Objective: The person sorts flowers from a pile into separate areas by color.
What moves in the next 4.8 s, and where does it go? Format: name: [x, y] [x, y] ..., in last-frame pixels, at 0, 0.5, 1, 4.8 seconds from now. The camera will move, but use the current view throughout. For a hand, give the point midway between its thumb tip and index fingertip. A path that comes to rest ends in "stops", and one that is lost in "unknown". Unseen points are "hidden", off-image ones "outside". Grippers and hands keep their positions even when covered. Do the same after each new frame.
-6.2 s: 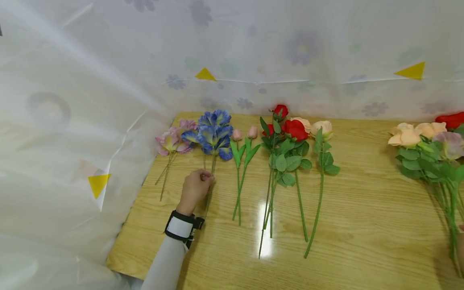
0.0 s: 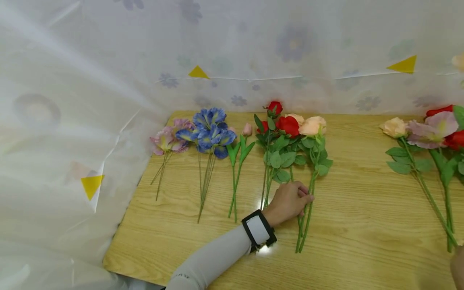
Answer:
peach rose: hidden [421, 116] [391, 99] [304, 160]
left hand: [314, 196] [318, 190] [357, 204] [309, 198]

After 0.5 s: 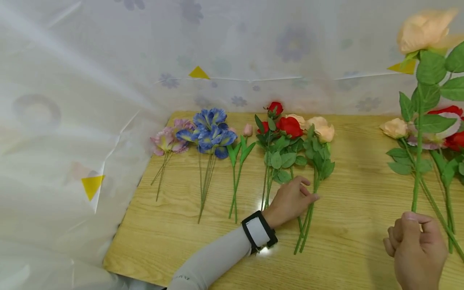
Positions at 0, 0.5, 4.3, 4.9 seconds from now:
peach rose: [423, 117] [393, 100] [305, 161] [303, 161]
peach rose: [416, 171] [416, 171] hidden [455, 131]
left hand: [318, 191] [358, 205] [310, 199] [323, 195]
right hand: [409, 216] [375, 231] unknown

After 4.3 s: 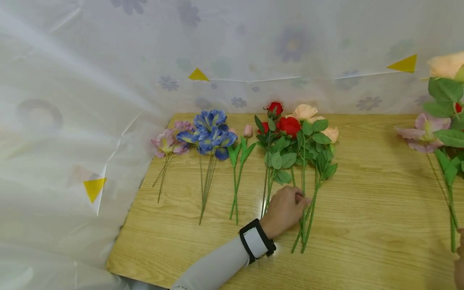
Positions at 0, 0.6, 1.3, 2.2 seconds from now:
peach rose: hidden [455, 129] [372, 116] [347, 120]
left hand: [310, 199] [323, 195] [352, 205] [349, 207]

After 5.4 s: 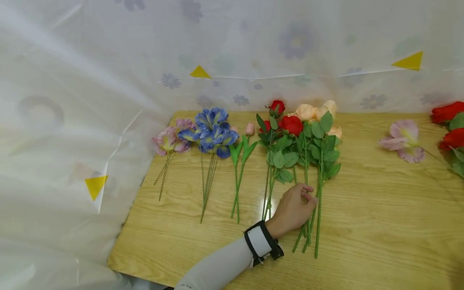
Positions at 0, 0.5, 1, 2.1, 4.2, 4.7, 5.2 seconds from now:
pink tulip: hidden hidden [417, 146] [326, 145] [244, 155] [242, 161] [240, 161]
left hand: [318, 194] [324, 191] [338, 195] [339, 200] [253, 178] [247, 182] [245, 182]

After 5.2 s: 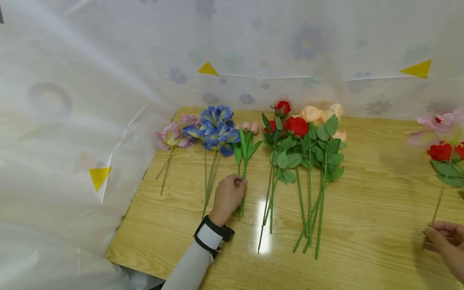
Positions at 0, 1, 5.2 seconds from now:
pink iris bunch: hidden [330, 129] [179, 142]
left hand: [248, 180] [300, 190] [181, 177]

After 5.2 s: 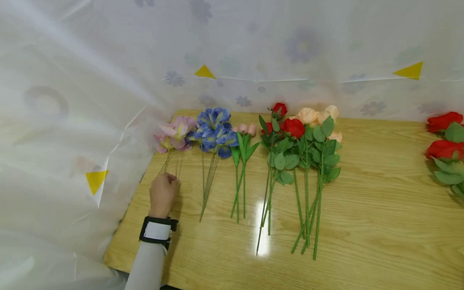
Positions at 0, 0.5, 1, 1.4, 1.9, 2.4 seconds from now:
red rose: [451, 168] [444, 155] [436, 141] [429, 128] [360, 118] [310, 127]
left hand: [178, 180] [179, 182] [183, 175] [216, 169] [284, 186] [320, 198]

